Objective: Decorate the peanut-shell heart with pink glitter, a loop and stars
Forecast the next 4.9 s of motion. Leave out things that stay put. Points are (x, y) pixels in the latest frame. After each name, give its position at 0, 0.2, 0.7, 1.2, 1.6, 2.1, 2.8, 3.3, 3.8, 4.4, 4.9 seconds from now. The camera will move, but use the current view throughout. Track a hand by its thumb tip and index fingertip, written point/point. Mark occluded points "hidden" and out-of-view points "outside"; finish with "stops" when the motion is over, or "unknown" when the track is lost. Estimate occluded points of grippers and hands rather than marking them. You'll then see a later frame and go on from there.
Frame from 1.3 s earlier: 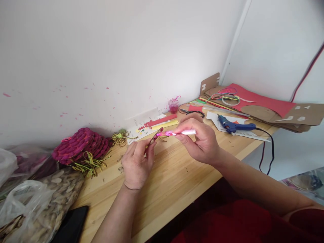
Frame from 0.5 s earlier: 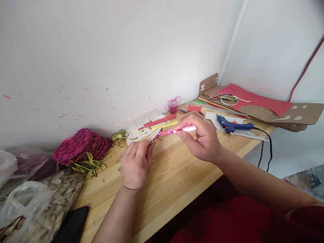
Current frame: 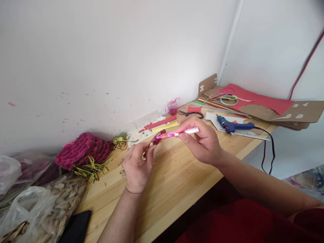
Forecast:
white-handled brush with pink tip: (178, 134) (178, 133) (178, 134) (178, 134) (178, 135) (179, 133) (178, 133) (177, 130) (175, 129) (177, 91) (174, 99)
right hand: (179, 134)/(178, 133) (178, 134)/(177, 132) (175, 135)/(176, 135) (174, 135)/(175, 135) (176, 137)/(174, 137) (177, 135)/(175, 134) (176, 134)/(174, 134) (176, 129)/(175, 130) (176, 129)/(174, 130) (175, 88)/(175, 91) (171, 98)/(174, 96)

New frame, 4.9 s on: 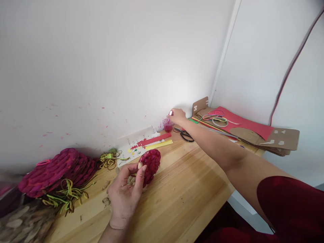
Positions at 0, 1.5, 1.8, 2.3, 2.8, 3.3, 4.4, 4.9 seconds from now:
magenta peanut-shell heart: (149, 167) (140, 158) (137, 158) (137, 160) (138, 159) (138, 159) (141, 161) (143, 162)
white-handled brush with pink tip: (170, 117) (161, 139) (162, 145) (160, 147) (161, 144) (163, 141) stops
left hand: (144, 167)/(140, 167) (137, 165)/(135, 161) (136, 165)/(135, 161) (136, 166)/(136, 161) (136, 166)/(135, 161) (135, 166)/(133, 163) (136, 164)/(132, 164) (137, 164)/(133, 165)
right hand: (167, 116)/(170, 113) (161, 137)/(163, 139) (160, 142)/(163, 145) (157, 144)/(162, 146) (158, 141)/(163, 145) (161, 137)/(165, 141) stops

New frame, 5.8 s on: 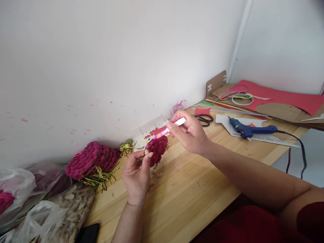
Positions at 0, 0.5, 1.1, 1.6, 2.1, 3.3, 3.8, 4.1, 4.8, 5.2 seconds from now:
magenta peanut-shell heart: (156, 150) (156, 150) (156, 149) (164, 158) (172, 159) (170, 159) (168, 158) (164, 154) (162, 160) (160, 160)
white-handled brush with pink tip: (170, 129) (171, 128) (171, 126) (169, 129) (176, 117) (180, 105) (180, 100) (167, 119) (166, 135) (169, 133)
left hand: (150, 153)/(147, 154) (150, 153)/(147, 154) (148, 151)/(145, 153) (154, 150)/(151, 152) (167, 162)/(164, 156) (163, 155)/(163, 163) (161, 153)/(161, 159) (154, 153)/(155, 157) (150, 154)/(150, 160) (153, 155)/(150, 160)
right hand: (168, 123)/(173, 127) (167, 123)/(173, 127) (168, 121)/(174, 125) (164, 124)/(171, 124) (173, 109)/(180, 113) (176, 104)/(179, 105) (178, 96)/(180, 99) (166, 111)/(172, 115) (166, 130)/(170, 132) (165, 130)/(171, 131)

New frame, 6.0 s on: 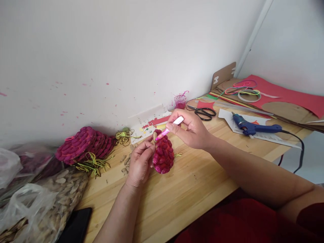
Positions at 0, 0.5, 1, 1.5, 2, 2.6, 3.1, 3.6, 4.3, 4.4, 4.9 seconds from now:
white-handled brush with pink tip: (170, 129) (170, 128) (172, 122) (169, 126) (169, 132) (167, 136) stops
right hand: (165, 127)/(171, 128) (167, 125)/(171, 125) (168, 120)/(172, 122) (167, 124)/(171, 124) (166, 131)/(168, 132) (163, 137)/(165, 138) (162, 140)/(164, 142) (162, 138)/(165, 139) (164, 135)/(165, 136) (164, 135)/(165, 137) (163, 138)/(164, 139)

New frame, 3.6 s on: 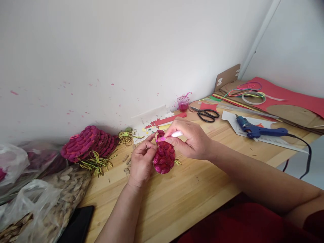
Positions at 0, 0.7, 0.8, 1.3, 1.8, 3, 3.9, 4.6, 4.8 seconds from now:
left hand: (157, 145)/(157, 152) (157, 145)/(157, 152) (157, 145)/(157, 153) (156, 145)/(156, 151) (156, 145)/(154, 151) (156, 145)/(153, 151) (153, 146)/(148, 152) stops
right hand: (166, 139)/(168, 140) (167, 136)/(168, 137) (167, 136)/(168, 137) (166, 139)/(168, 140) (166, 139)/(168, 141) (166, 137)/(168, 138) (168, 133)/(169, 134) stops

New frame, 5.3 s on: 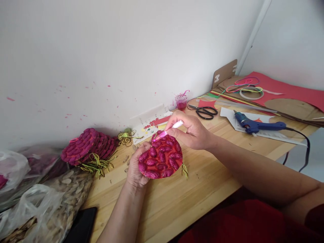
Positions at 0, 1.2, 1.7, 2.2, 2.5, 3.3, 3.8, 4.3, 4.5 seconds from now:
white-handled brush with pink tip: (169, 130) (172, 127) (172, 128) (173, 123) (173, 123) (172, 129) stops
right hand: (168, 130)/(168, 130) (169, 127)/(171, 128) (170, 125)/(172, 126) (171, 122)/(173, 124) (171, 122)/(174, 123) (169, 127)/(171, 128) stops

